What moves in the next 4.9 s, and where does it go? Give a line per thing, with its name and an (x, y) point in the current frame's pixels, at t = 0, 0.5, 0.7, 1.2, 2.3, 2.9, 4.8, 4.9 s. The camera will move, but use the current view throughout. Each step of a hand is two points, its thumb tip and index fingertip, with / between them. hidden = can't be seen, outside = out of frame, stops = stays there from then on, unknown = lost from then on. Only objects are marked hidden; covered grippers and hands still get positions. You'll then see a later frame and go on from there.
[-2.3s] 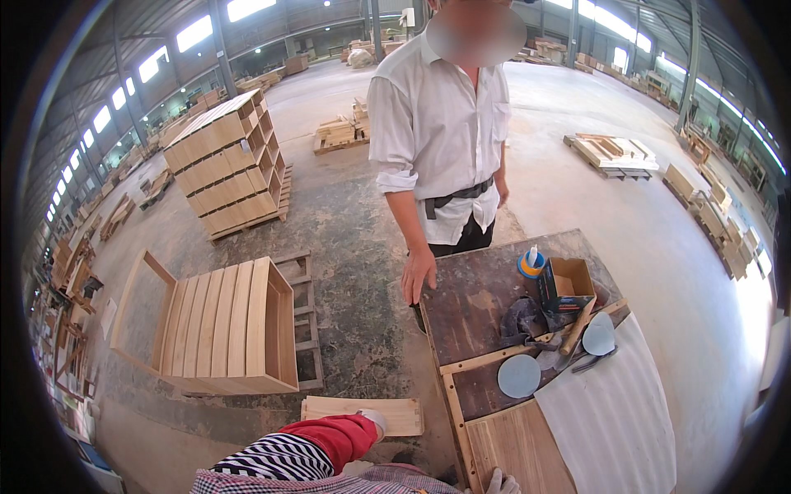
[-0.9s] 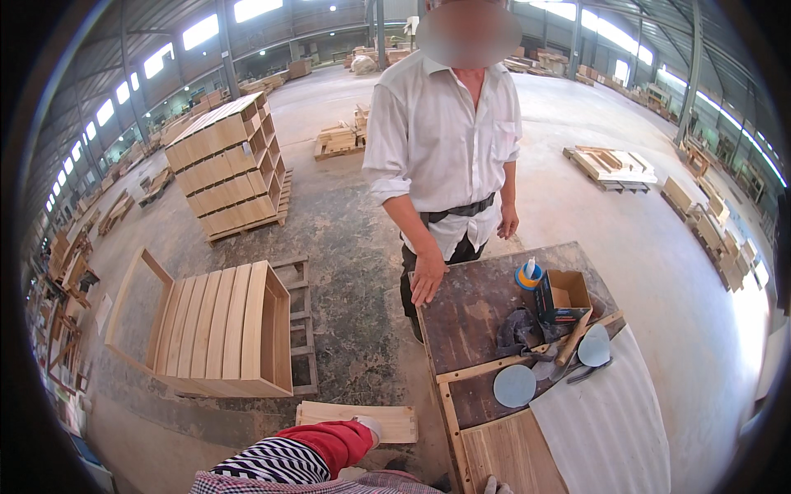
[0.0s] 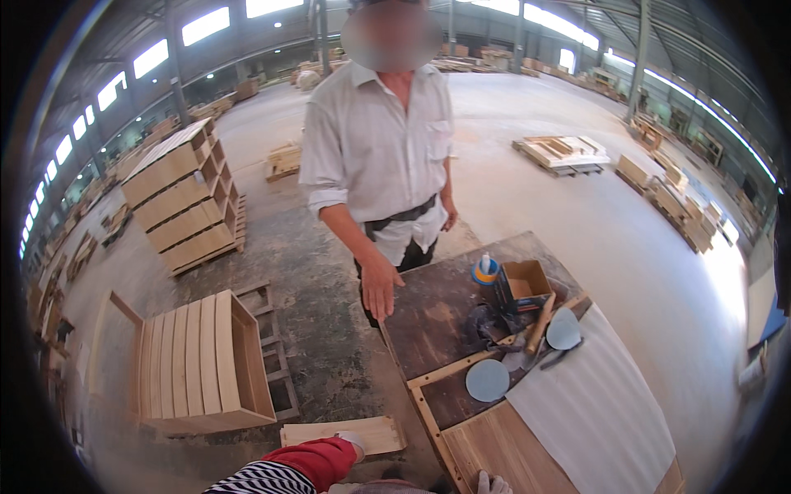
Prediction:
left hand: (355, 451)/(352, 450) (357, 448)/(355, 446) (356, 450)/(354, 447) (354, 450)/(353, 447) (369, 449)/(368, 446) unknown
right hand: outside/(482, 472) outside/(484, 471) outside/(485, 471) outside/(483, 471) (469, 490)/(496, 469) (441, 485)/(462, 457) outside/(491, 468) outside/(491, 469)

